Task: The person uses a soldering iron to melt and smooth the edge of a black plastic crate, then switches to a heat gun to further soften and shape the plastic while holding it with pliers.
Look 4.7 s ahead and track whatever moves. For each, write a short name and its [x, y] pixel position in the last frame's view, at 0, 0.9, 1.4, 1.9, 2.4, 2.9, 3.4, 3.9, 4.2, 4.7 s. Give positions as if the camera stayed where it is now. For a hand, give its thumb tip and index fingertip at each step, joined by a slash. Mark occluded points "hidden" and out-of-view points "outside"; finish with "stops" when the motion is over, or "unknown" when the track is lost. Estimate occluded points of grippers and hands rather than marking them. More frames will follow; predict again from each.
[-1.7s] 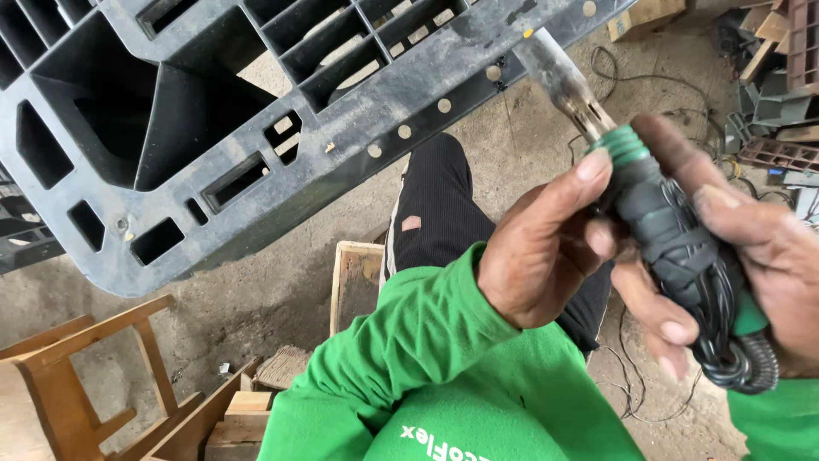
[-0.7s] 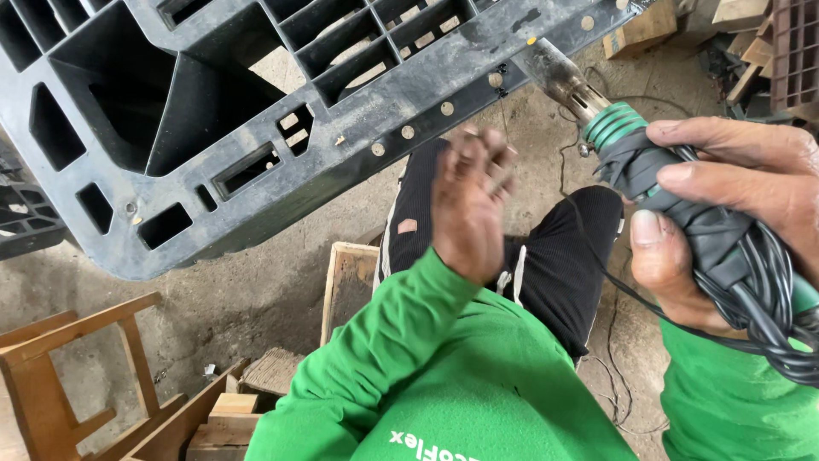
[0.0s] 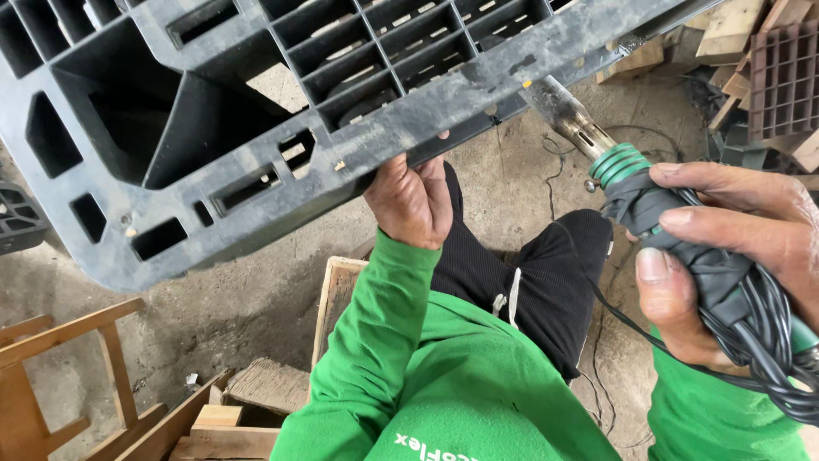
green-handled soldering iron: [624, 172] [650, 196] [634, 185] [632, 179] [636, 173] [648, 180] [657, 197] [642, 186] [652, 199] [648, 236]
left hand: [395, 144]/[397, 133] [597, 257]/[636, 274] [597, 251]/[624, 251] [603, 232]/[633, 248] [606, 224]/[637, 243] [620, 230]/[643, 248] [626, 246]/[643, 270] [617, 227]/[642, 243] [624, 246]/[647, 266] [625, 275]/[639, 298]
right hand: [647, 245]/[691, 222] [680, 283]/[718, 250] [666, 274]/[700, 232] [664, 273]/[693, 226] [665, 269]/[696, 220] [681, 272]/[719, 250] [680, 290]/[723, 271] [673, 271]/[711, 242] [682, 289]/[723, 273] [672, 325]/[710, 296]

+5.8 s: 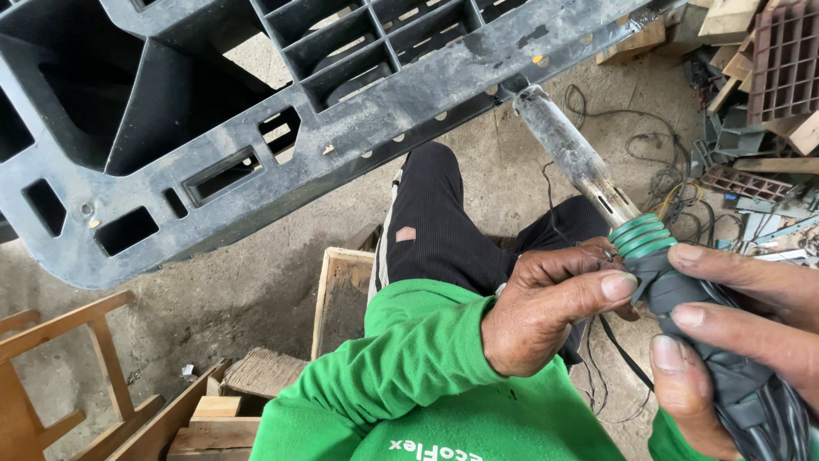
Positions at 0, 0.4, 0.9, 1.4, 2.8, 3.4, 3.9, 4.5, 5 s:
green-handled soldering iron: [644, 243] [635, 218] [633, 169] [645, 191] [620, 259] [614, 269] [611, 271] [615, 270] [618, 273]
left hand: [618, 282]/[637, 299] [607, 257]/[632, 272] [600, 217]/[627, 236] [607, 231]/[633, 243] [591, 290]/[610, 303] [590, 300]/[598, 317] [583, 301]/[595, 318] stops
right hand: [663, 336]/[699, 313] [653, 308]/[701, 279] [661, 275]/[702, 228] [666, 284]/[710, 252] [626, 343]/[669, 313] [625, 351]/[663, 330] [621, 353]/[652, 332] [616, 354]/[648, 337] [620, 359]/[650, 341]

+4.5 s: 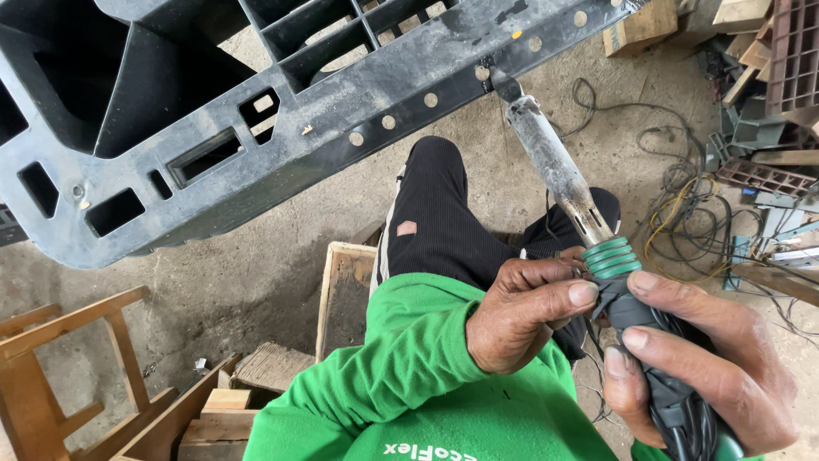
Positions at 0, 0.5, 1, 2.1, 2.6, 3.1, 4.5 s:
green-handled soldering iron: [613, 262] [616, 265] [623, 259] [617, 244] [624, 236] [630, 180] [591, 279]
left hand: [581, 294]/[600, 306] [581, 299]/[600, 309] [593, 293]/[602, 314] [584, 275]/[618, 276] [588, 266]/[612, 283] [592, 223]/[615, 238] [602, 318]/[624, 296]
right hand: [613, 346]/[643, 328] [617, 351]/[645, 332] [634, 342]/[677, 321] [617, 334]/[645, 313] [635, 326]/[676, 301] [647, 272]/[695, 236] [592, 338]/[638, 316]

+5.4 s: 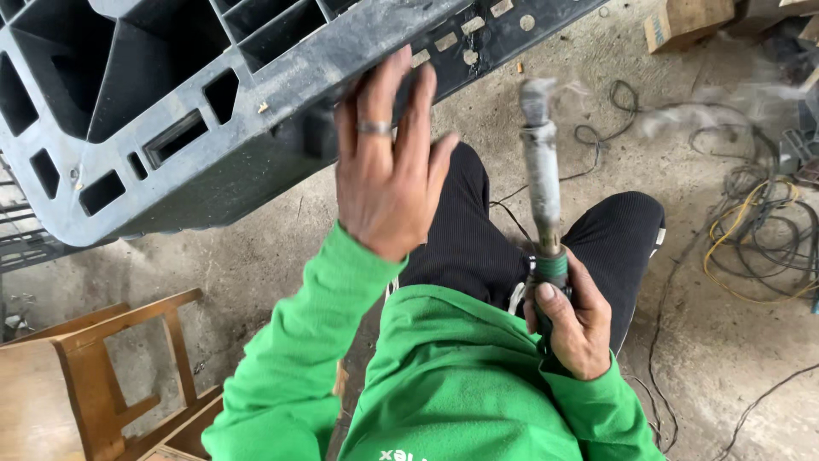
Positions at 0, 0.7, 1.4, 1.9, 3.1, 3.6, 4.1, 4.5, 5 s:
green-handled soldering iron: [550, 260] [540, 246] [562, 258] [572, 275] [559, 269] [573, 283] [540, 291] [533, 296] [567, 271]
left hand: [460, 135]/[423, 73] [440, 119]/[409, 50] [438, 121]/[407, 60] [443, 118]/[422, 40] [438, 102]/[416, 38] [434, 114]/[409, 46] [425, 129]/[390, 55] [424, 133]/[393, 61] [404, 122]/[388, 67]
right hand: [543, 287]/[546, 245] [540, 273]/[541, 233] [568, 313]/[587, 240] [559, 319]/[580, 262] [572, 340]/[581, 277] [595, 359]/[601, 289] [541, 349]/[562, 289] [539, 359]/[551, 301] [584, 343]/[595, 269]

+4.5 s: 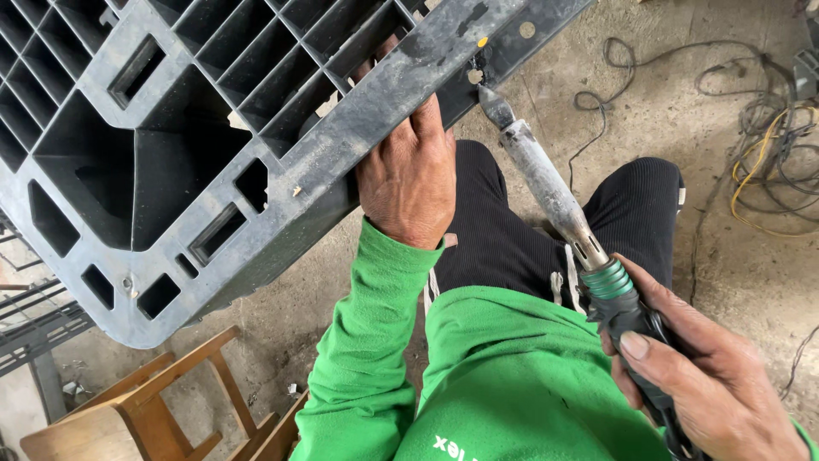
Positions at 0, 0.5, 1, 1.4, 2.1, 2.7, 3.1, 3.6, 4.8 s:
green-handled soldering iron: [605, 279] [642, 248] [657, 199] [652, 157] [635, 138] [705, 170] [653, 244] [584, 190] [545, 178]
left hand: [456, 134]/[415, 67] [433, 127]/[410, 75] [437, 129]/[411, 78] [438, 127]/[403, 70] [451, 137]/[407, 70] [474, 139]/[440, 84] [454, 166]/[452, 138] [425, 122]/[409, 106] [416, 138]/[405, 123]
right hand: [631, 345]/[624, 280] [681, 323]/[671, 240] [696, 261]/[686, 177] [696, 215]/[660, 133] [689, 192]/[633, 114] [735, 238]/[739, 151] [641, 297]/[669, 224] [598, 220]/[586, 173] [556, 200]/[545, 159]

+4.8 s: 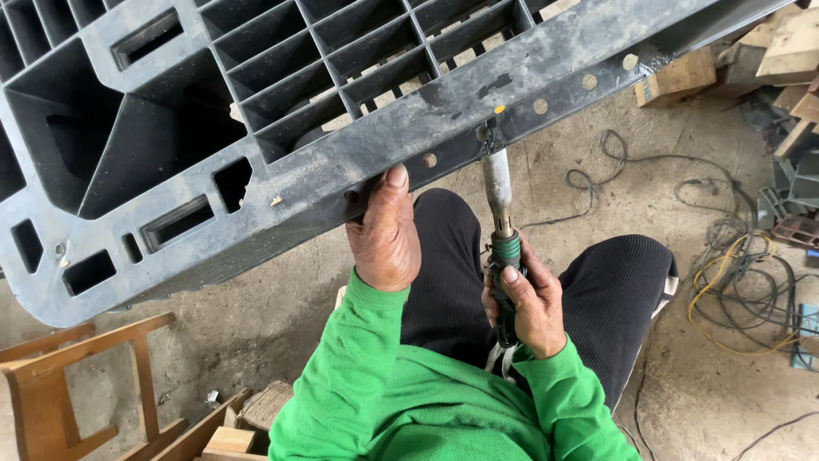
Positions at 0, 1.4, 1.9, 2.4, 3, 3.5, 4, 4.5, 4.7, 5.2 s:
green-handled soldering iron: [505, 246] [506, 244] [500, 234] [506, 220] [495, 207] [499, 221] [502, 220] [505, 232] [505, 230] [493, 226]
left hand: [393, 179]/[386, 163] [394, 194]/[390, 173] [396, 196]/[391, 178] [453, 242]/[437, 241] [438, 162]/[410, 125] [427, 149]/[398, 110] [429, 155]/[404, 117] [437, 157]/[405, 117] [430, 154]/[402, 112] [438, 159]/[407, 112]
right hand: [510, 270]/[510, 228] [508, 259]/[506, 223] [499, 252]/[497, 215] [505, 231]/[502, 198] [493, 218]/[492, 186] [504, 233]/[494, 205] [507, 231]/[498, 203] [510, 242]/[498, 217] [510, 239]/[499, 214] [497, 235]/[489, 211]

